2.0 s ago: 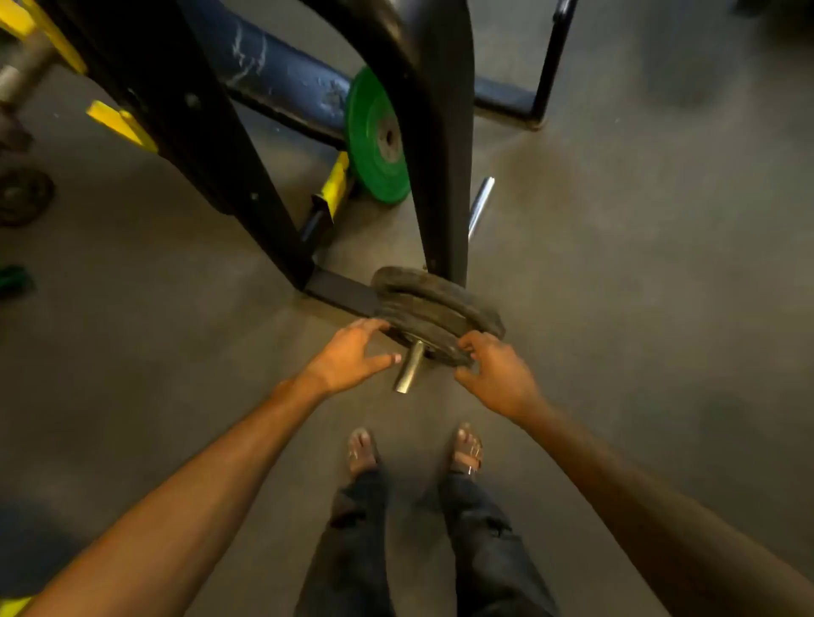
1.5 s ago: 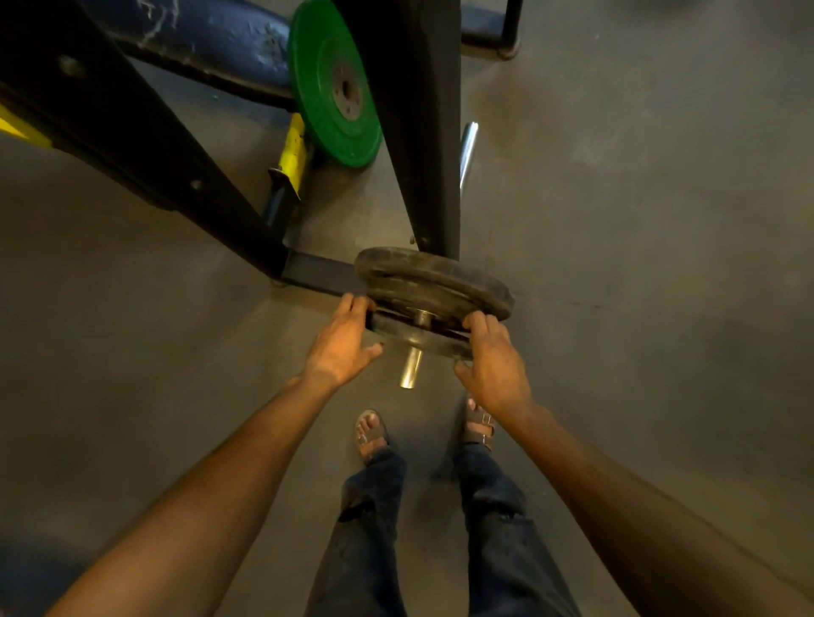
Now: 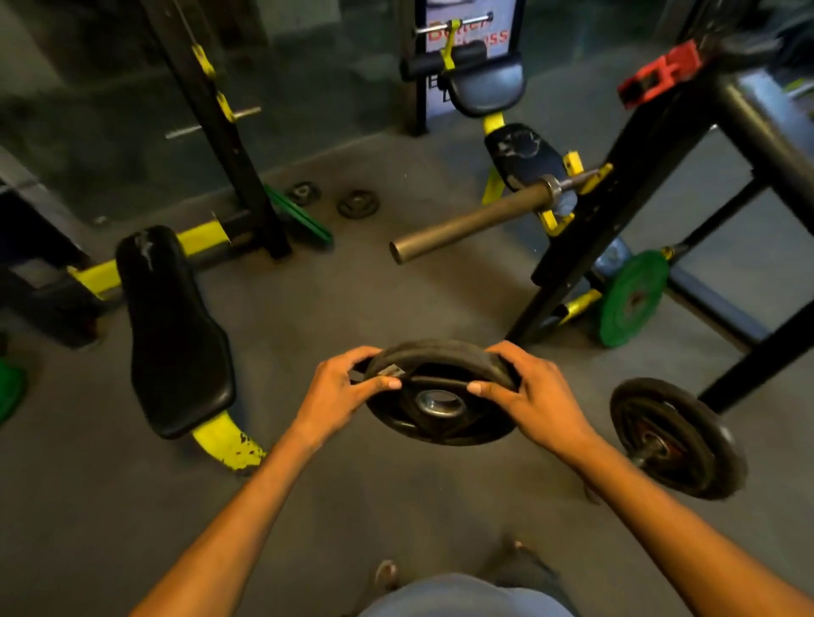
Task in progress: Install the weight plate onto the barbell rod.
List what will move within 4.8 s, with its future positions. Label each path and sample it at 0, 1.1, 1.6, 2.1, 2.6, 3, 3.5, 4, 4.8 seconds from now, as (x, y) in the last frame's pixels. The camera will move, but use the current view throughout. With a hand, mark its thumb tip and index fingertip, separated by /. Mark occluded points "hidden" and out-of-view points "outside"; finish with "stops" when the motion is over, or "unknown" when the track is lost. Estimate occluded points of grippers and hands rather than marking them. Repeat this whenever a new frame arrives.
black weight plate: (440, 394) (412, 270) (462, 251) (496, 244) (545, 210) (544, 208) (533, 207) stops
left hand: (401, 383)/(397, 361) (377, 226)/(387, 215) (426, 195)/(435, 204) (465, 174)/(474, 201) (519, 139)/(525, 173) (500, 155)/(502, 153) (555, 299)/(559, 301) (627, 402)/(623, 402) (641, 413)/(649, 398)
right hand: (470, 382)/(482, 364) (401, 233)/(418, 231) (447, 216)/(491, 220) (489, 203)/(532, 229) (551, 172)/(597, 201) (544, 196)/(574, 216) (572, 319)/(587, 322) (653, 449)/(660, 452) (694, 471)/(719, 473)

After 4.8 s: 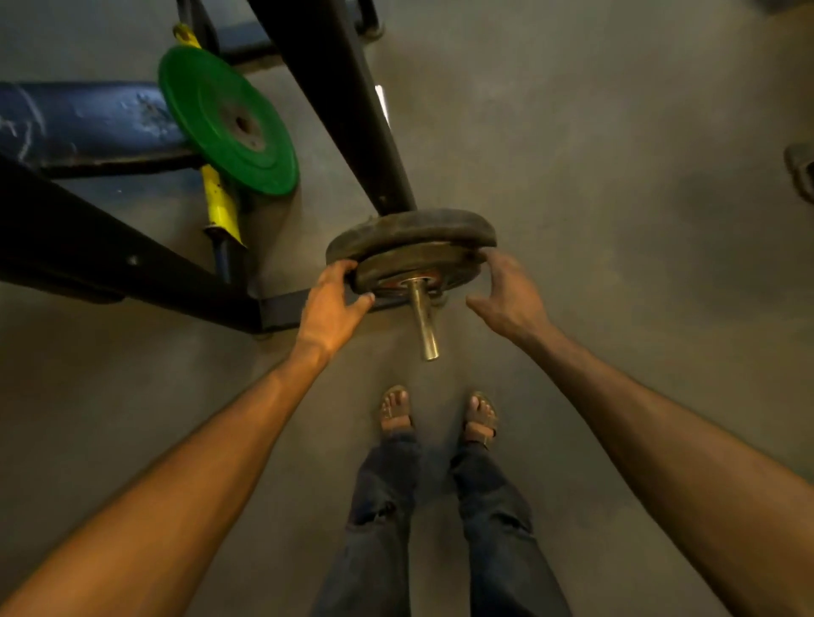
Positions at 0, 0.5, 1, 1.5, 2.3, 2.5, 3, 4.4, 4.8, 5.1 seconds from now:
black weight plate with red centre: (417, 268) (417, 304) (421, 424) outside outside outside outside outside outside outside
left hand: (371, 299)/(356, 267) (389, 334)/(372, 306) (383, 458)/(376, 433) outside outside outside outside outside outside unknown
right hand: (463, 293)/(474, 257) (448, 307)/(457, 278) (464, 439)/(474, 407) outside unknown

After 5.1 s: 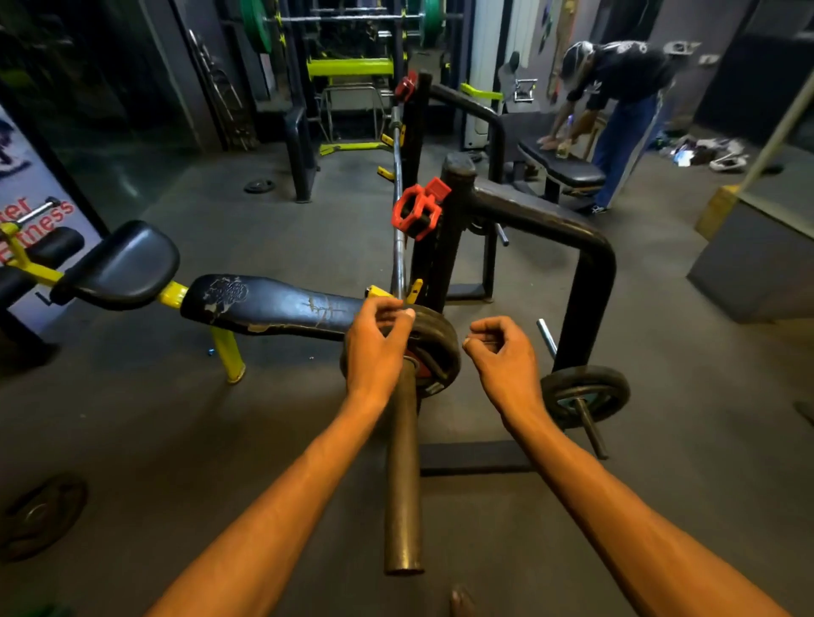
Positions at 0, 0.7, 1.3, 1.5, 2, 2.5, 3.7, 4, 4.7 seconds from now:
left hand: (408, 314)/(401, 305) (726, 436)/(711, 429) (764, 380)/(747, 372) (768, 320)/(754, 314) (707, 231)/(696, 230) (621, 182)/(617, 185) (497, 163)/(496, 166) (495, 167)/(495, 169) (494, 182)/(498, 189)
right hand: (470, 341)/(472, 329) (770, 445)/(763, 437) (804, 382)/(800, 381) (792, 323)/(786, 321) (725, 228)/(718, 229) (637, 173)/(631, 178) (498, 151)/(493, 154) (489, 154)/(485, 159) (476, 180)/(471, 187)

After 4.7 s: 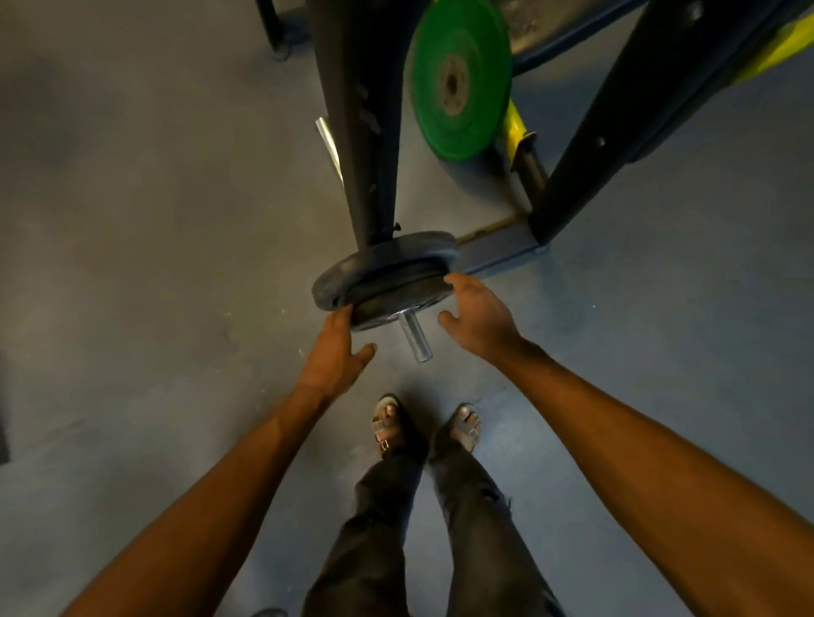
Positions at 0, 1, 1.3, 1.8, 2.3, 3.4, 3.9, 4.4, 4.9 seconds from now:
black weight plate with red centre: (402, 303) (409, 339) (440, 407) (636, 593) outside outside outside outside outside
left hand: (376, 347)/(356, 306) (379, 358)/(374, 347) (401, 427)/(403, 414) outside outside outside outside outside outside
right hand: (442, 313)/(449, 278) (444, 345)/(441, 326) (485, 423)/(481, 393) outside outside outside outside outside outside

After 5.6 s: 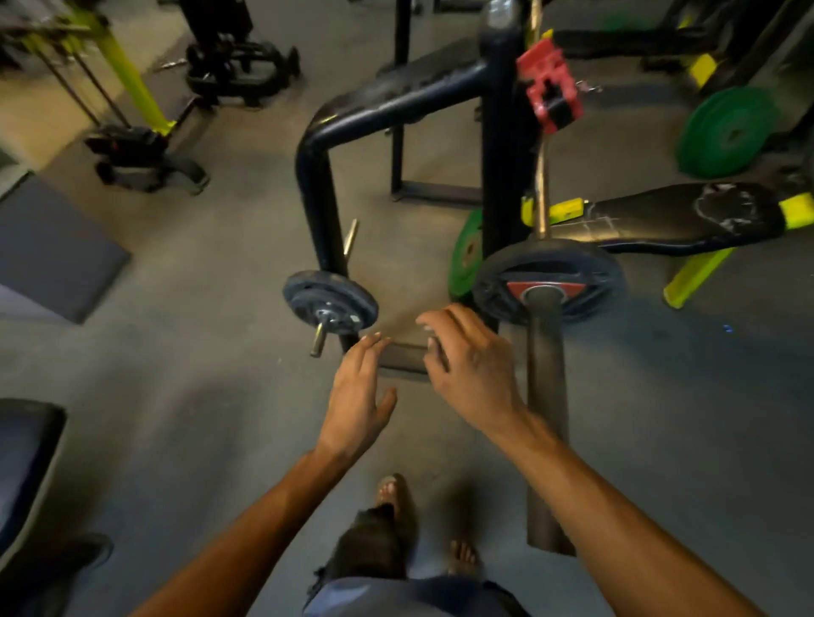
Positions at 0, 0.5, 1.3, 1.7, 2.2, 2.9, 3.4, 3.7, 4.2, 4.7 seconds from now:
black weight plate: (328, 310) (328, 310) (326, 309) (316, 337) (291, 409) (409, 610) (573, 580) (539, 566) (548, 496) (553, 389)
left hand: (392, 392)/(387, 340) (280, 360)/(287, 345) (297, 312)/(292, 292) (289, 334)/(290, 328) (253, 403)/(260, 388) (343, 605)/(365, 538) (539, 605)/(521, 530) (505, 586)/(494, 530) (506, 507)/(497, 463) (534, 387)/(463, 356)
right hand: (438, 345)/(426, 322) (321, 342)/(315, 333) (343, 327)/(352, 300) (332, 340)/(336, 324) (308, 409)/(321, 391) outside/(485, 596) outside/(661, 565) (597, 604)/(614, 550) (605, 526)/(625, 485) (588, 401)/(635, 391)

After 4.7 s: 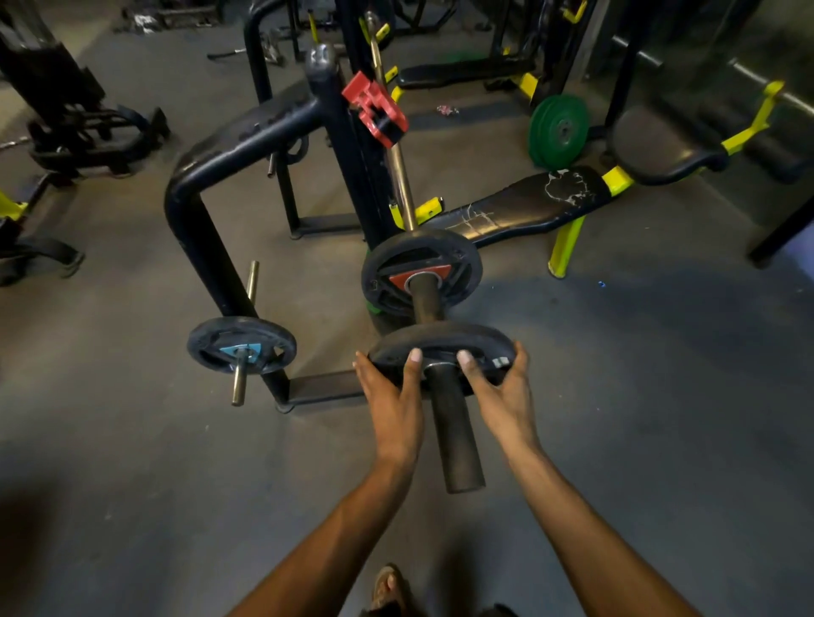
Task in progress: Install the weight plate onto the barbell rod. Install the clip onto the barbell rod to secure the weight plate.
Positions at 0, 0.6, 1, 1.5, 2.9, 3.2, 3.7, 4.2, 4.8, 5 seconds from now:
black weight plate: (441, 356) (424, 280) stops
red barbell clip: (375, 109) (375, 109) (375, 109) (379, 105) (446, 518) (461, 503) (472, 497) (464, 473) (430, 355) (424, 320)
left hand: (417, 355)/(360, 350) (393, 273)/(364, 282) (392, 191)/(375, 179) (385, 113)/(368, 107) (439, 530)/(416, 477) (451, 521)/(428, 466) (468, 519)/(440, 448) (456, 496)/(436, 444) (418, 344)/(441, 365) (404, 316)/(428, 331)
right hand: (460, 353)/(502, 338) (434, 269)/(493, 256) (436, 174)/(441, 148) (376, 118)/(400, 87) (476, 514)/(481, 508) (494, 512)/(498, 495) (501, 511)/(515, 506) (484, 501)/(497, 465) (456, 363)/(460, 347) (451, 328)/(453, 321)

